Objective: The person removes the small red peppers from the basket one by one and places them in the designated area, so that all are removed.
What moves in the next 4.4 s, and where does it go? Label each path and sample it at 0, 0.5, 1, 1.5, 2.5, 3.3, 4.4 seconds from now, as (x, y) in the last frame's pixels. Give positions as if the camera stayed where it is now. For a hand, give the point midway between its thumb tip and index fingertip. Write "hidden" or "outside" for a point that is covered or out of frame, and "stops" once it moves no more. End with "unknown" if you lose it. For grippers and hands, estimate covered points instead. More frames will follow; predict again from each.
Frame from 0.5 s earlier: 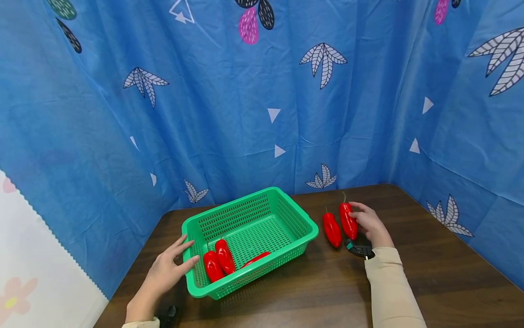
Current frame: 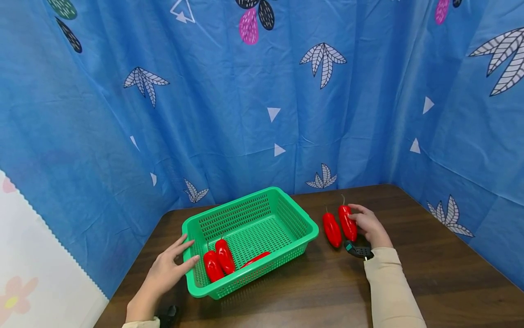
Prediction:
right hand: (351, 212) (351, 214) (349, 216) (348, 217) (350, 210) (319, 195) (259, 229)

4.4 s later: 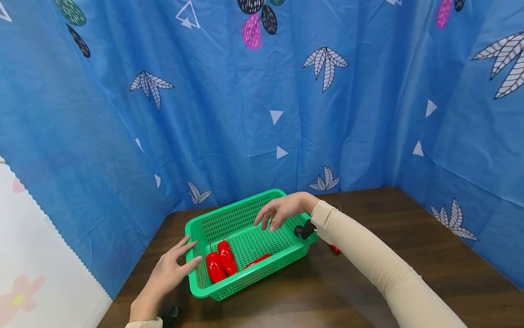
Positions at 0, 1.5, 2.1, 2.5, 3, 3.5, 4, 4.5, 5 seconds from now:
right hand: (261, 231) (257, 254) (257, 263) (259, 265) (260, 266) (260, 266) (260, 266) (258, 265) (255, 264)

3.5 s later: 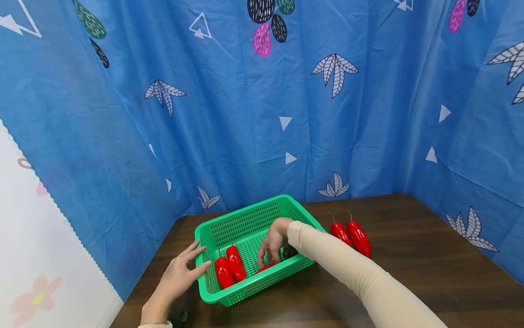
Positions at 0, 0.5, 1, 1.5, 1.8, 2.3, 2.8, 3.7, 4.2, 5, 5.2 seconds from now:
red chili pepper: (265, 269) (265, 269) (264, 268) (263, 268) (263, 267) (260, 264) (258, 261) (257, 257) (260, 252) (264, 249) (264, 248)
right hand: (270, 272) (269, 271) (267, 270) (264, 269) (263, 267) (261, 260) (260, 253) (259, 247) (263, 243) (265, 237) (266, 235)

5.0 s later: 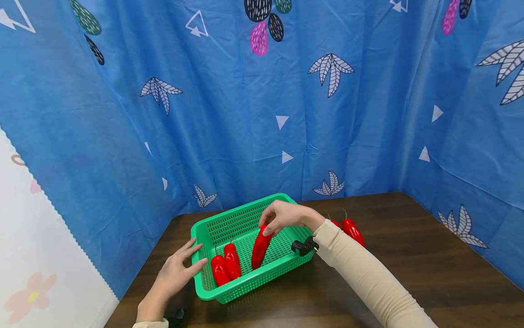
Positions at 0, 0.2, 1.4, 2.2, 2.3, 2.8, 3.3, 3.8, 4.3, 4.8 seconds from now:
red chili pepper: (260, 246) (260, 246) (264, 237) (277, 230) (279, 229) (287, 227) (292, 225) (300, 222) (315, 219) (326, 216)
right hand: (261, 234) (262, 233) (271, 222) (282, 214) (283, 213) (288, 209) (293, 206) (302, 200) (316, 192) (327, 189)

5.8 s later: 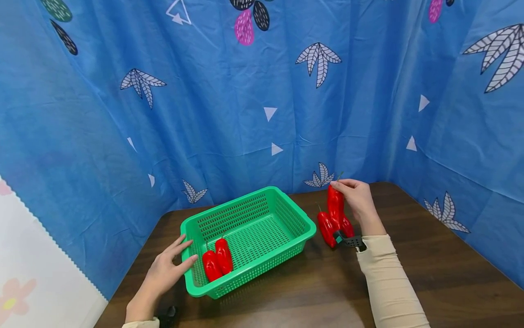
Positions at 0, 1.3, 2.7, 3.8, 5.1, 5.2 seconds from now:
red chili pepper: (335, 206) (352, 214) (358, 225) stops
right hand: (335, 181) (347, 190) (354, 204) (353, 211) (353, 208) (352, 206)

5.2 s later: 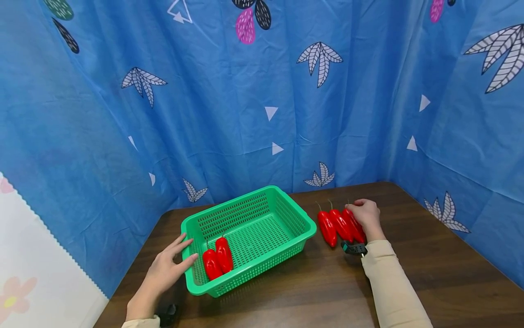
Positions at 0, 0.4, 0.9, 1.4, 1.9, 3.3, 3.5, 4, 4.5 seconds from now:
right hand: (353, 206) (341, 192) (307, 191) (277, 195) (258, 201) (238, 219) (236, 221) (229, 225) (225, 230)

